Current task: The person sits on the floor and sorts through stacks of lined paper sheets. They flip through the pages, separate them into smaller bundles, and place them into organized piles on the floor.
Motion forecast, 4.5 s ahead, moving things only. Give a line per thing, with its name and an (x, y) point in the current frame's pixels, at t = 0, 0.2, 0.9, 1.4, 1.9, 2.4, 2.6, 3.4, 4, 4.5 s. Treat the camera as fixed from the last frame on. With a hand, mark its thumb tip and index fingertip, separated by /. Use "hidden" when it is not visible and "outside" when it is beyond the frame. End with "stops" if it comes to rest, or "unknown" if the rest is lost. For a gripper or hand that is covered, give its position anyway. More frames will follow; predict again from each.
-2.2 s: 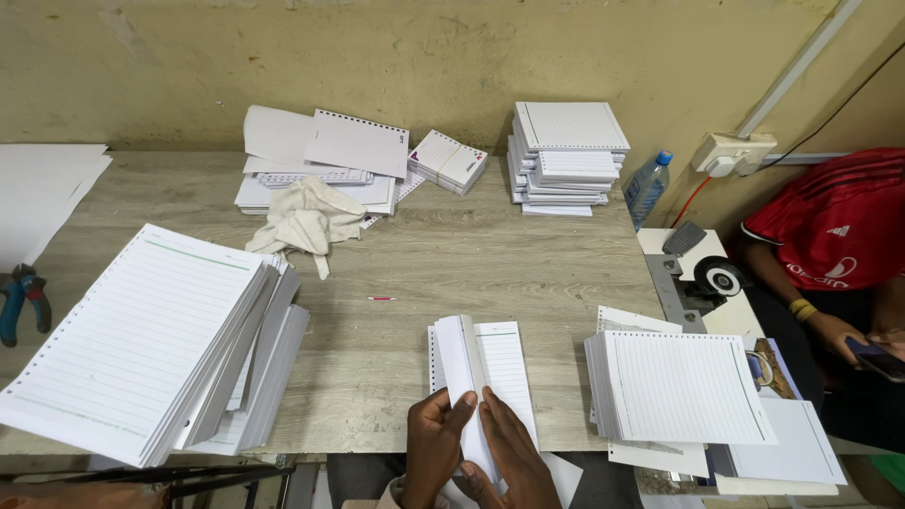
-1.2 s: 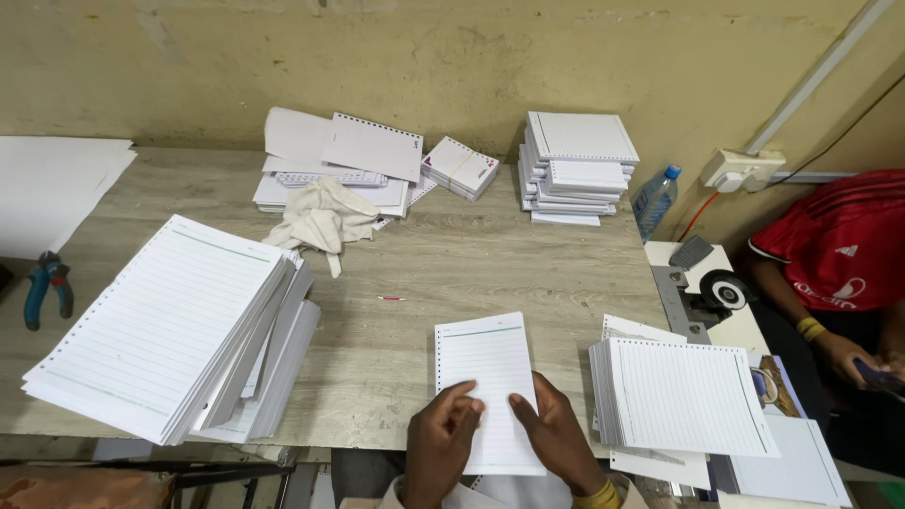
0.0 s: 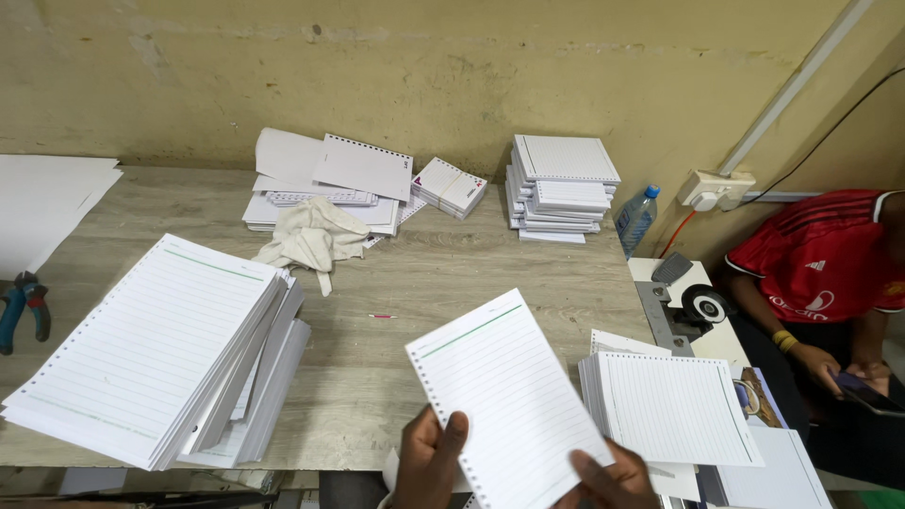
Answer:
lined paper bundle with green header: (506, 403) (585, 336) (573, 159) (574, 169) stops
plain white punched sheet: (480, 394) (480, 394) (480, 394) (480, 394) (480, 394) (477, 410) (477, 406) (475, 407) (465, 424) (369, 498)
left hand: (463, 424)/(467, 440) (494, 429)/(505, 416) (502, 441)/(501, 440) (509, 452)/(503, 435) (508, 503)/(503, 464) (512, 491)/(501, 449) (514, 490)/(507, 449) (510, 493)/(506, 444) outside/(476, 500) (471, 474)/(484, 504)
right hand: (577, 467)/(560, 449) (647, 388)/(632, 400) (595, 177)/(598, 193) (619, 223)/(626, 233) outside (552, 500)/(541, 459) (549, 508)/(532, 466) (541, 497)/(544, 448) (544, 493)/(542, 446) (542, 472)/(542, 446)

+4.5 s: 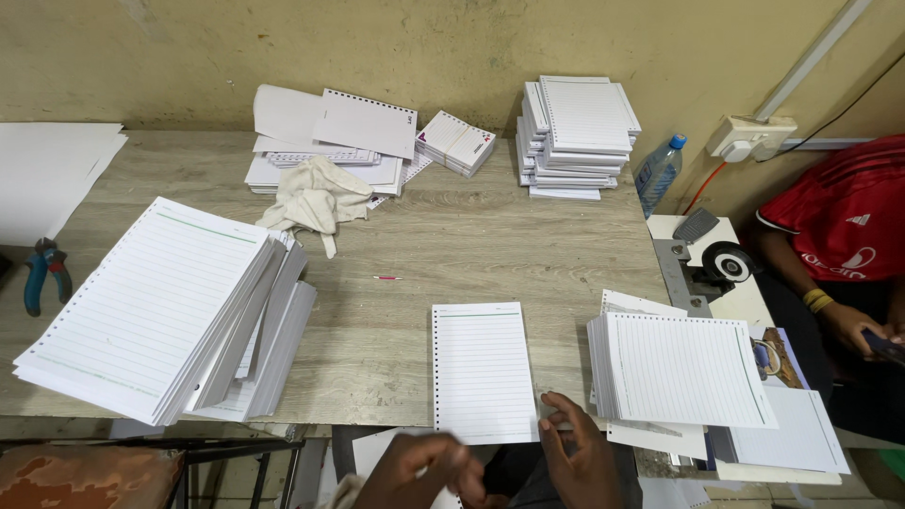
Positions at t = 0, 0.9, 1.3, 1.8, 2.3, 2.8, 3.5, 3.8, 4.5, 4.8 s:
lined paper bundle with green header: (484, 372) (477, 363) (476, 372) (475, 365) (466, 360) (467, 382) (486, 388) (518, 380) (485, 396) (543, 402)
white punched sheet with printed back: hidden hidden hidden hidden hidden (500, 358) (488, 347) stops
left hand: (472, 432)/(487, 460) (482, 377)/(474, 399) (467, 372)/(447, 408) (469, 373)/(459, 407) (462, 373)/(449, 407) (461, 374)/(446, 409) (450, 382)/(425, 350) (472, 397)/(474, 379) (459, 411)/(459, 380) (494, 419)/(477, 432)
right hand: (548, 429)/(550, 404) (502, 463)/(482, 427) (497, 458)/(515, 410) (489, 446)/(491, 407) (475, 454)/(471, 413) (515, 419)/(521, 375) (521, 404)/(506, 375) (535, 403)/(546, 413) (532, 462)/(545, 429) (589, 449)/(598, 437)

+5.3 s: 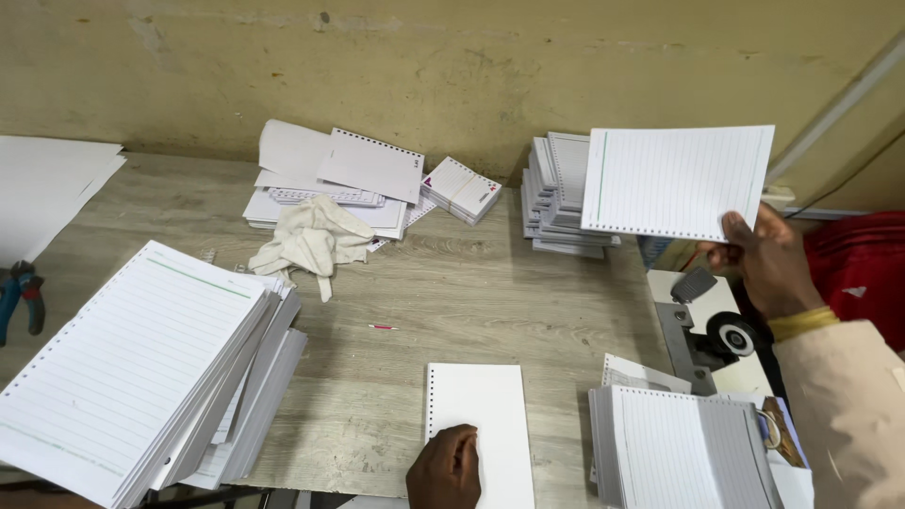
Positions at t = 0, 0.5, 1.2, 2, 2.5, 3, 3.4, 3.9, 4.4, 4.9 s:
lined paper bundle with green header: (676, 182) (600, 148) (588, 161) stops
white punched sheet with printed back: (479, 421) (479, 421) (479, 421) (471, 434) (470, 475) outside stops
lined paper bundle with dark header: hidden hidden hidden (479, 463) (479, 463) (479, 463) (469, 444) (452, 444) (453, 462) (472, 460)
left hand: (469, 446)/(474, 438) (462, 460)/(474, 460) (508, 494)/(488, 457) (464, 474)/(458, 492) (397, 480)/(399, 466) (478, 485)/(494, 502) (470, 437)/(475, 444) (461, 438)/(455, 461) (451, 434)/(428, 472) (444, 433)/(460, 429)
right hand: (724, 219)/(728, 232) (642, 173)/(656, 181) (652, 198)/(655, 209) outside (576, 507)/(569, 478) outside/(543, 493) (511, 507)/(522, 476) outside/(463, 488) outside/(520, 464) (495, 456)/(477, 429)

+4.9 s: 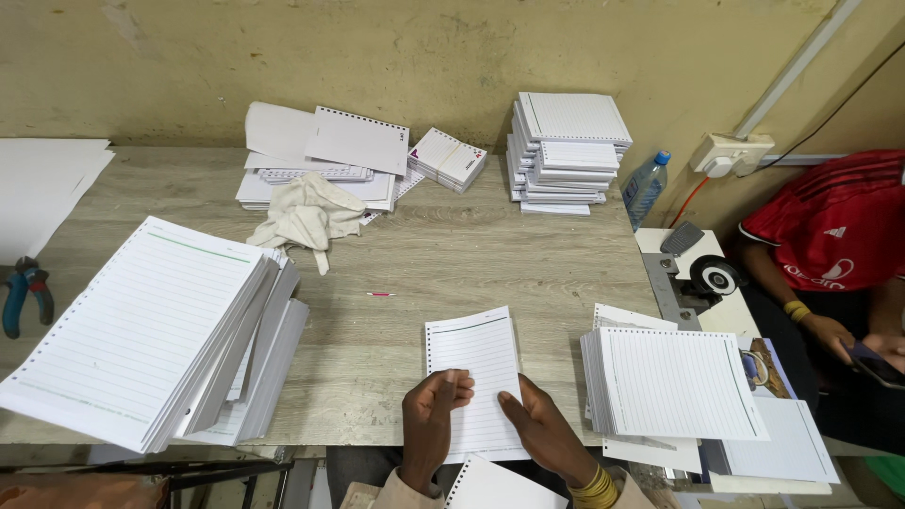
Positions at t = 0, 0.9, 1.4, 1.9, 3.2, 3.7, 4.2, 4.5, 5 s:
lined paper bundle with dark header: (477, 382) (499, 392) (495, 372) (600, 155) (581, 127) stops
left hand: (452, 382)/(466, 379) (467, 408)/(465, 394) (470, 393)/(463, 360) (491, 397)/(499, 405) (486, 429)/(482, 425) (487, 403)/(493, 406) (515, 424)/(518, 422) (614, 457)/(587, 409) (635, 396)/(588, 375)
right hand: (500, 397)/(483, 377) (518, 420)/(514, 396) (580, 428)/(566, 412) (655, 194)/(650, 196) (359, 388)/(357, 341) unknown

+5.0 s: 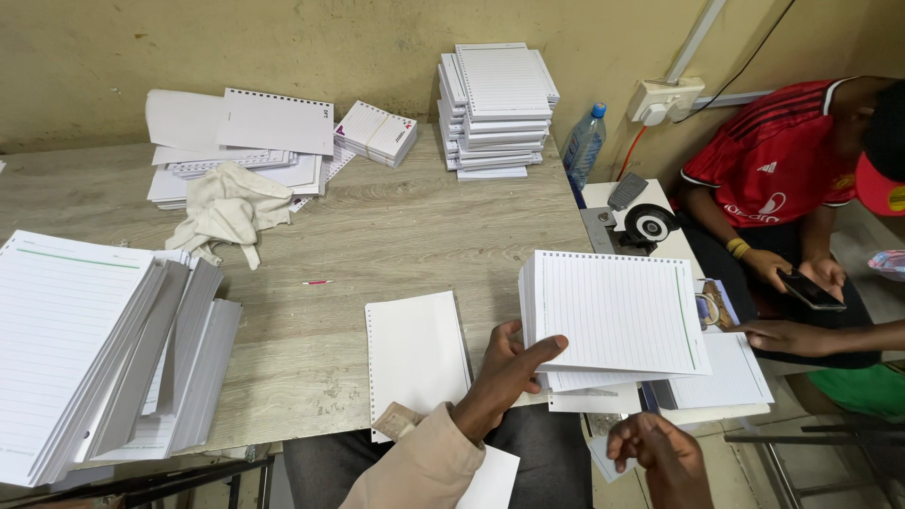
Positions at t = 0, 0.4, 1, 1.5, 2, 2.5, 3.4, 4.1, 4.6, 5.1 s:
white punched sheet with printed back: (491, 479) (491, 479) (491, 479) (491, 479) (444, 470) (413, 464) (408, 453) stops
thick stack of lined paper: (615, 314) (602, 313) (612, 319) (486, 346) (436, 368) (433, 345) (402, 367) (400, 360) (394, 349) (401, 334)
left hand: (562, 347)/(527, 332) (554, 341)/(541, 333) (569, 364)/(539, 329) (507, 452)/(465, 404) unknown
right hand: (645, 428)/(620, 449) (633, 392)/(573, 389) (657, 364)/(617, 344) (547, 356)/(535, 323) (502, 371)/(483, 347) (494, 335)/(483, 330) (465, 343)/(459, 339) (483, 360)/(478, 342) (489, 356)/(475, 333) (476, 418)/(484, 382)

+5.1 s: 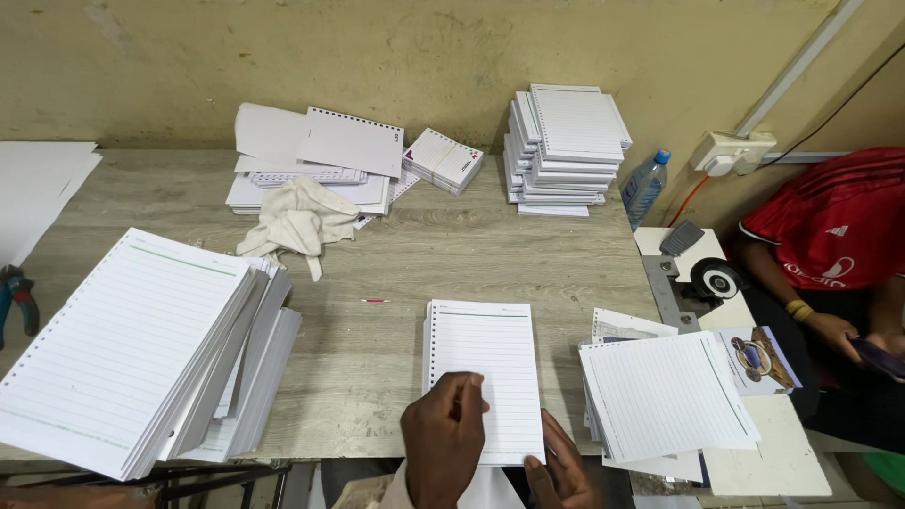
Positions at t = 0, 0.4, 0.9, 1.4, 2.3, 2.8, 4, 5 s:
lined paper bundle with green header: (484, 379) (491, 375) (469, 386) (464, 383) (458, 389) (486, 390) (538, 380) (594, 99)
left hand: (468, 391)/(480, 398) (492, 380)/(490, 391) (467, 380)/(428, 419) (457, 379)/(420, 419) (450, 379)/(435, 421) (458, 391)/(436, 359) (510, 436)/(513, 412) unknown
right hand: (531, 464)/(539, 426) (497, 470)/(496, 436) (529, 470)/(535, 409) (538, 444)/(553, 399) (511, 463)/(529, 392) (520, 401)/(505, 368) (585, 448)/(593, 431) (639, 98)/(636, 90)

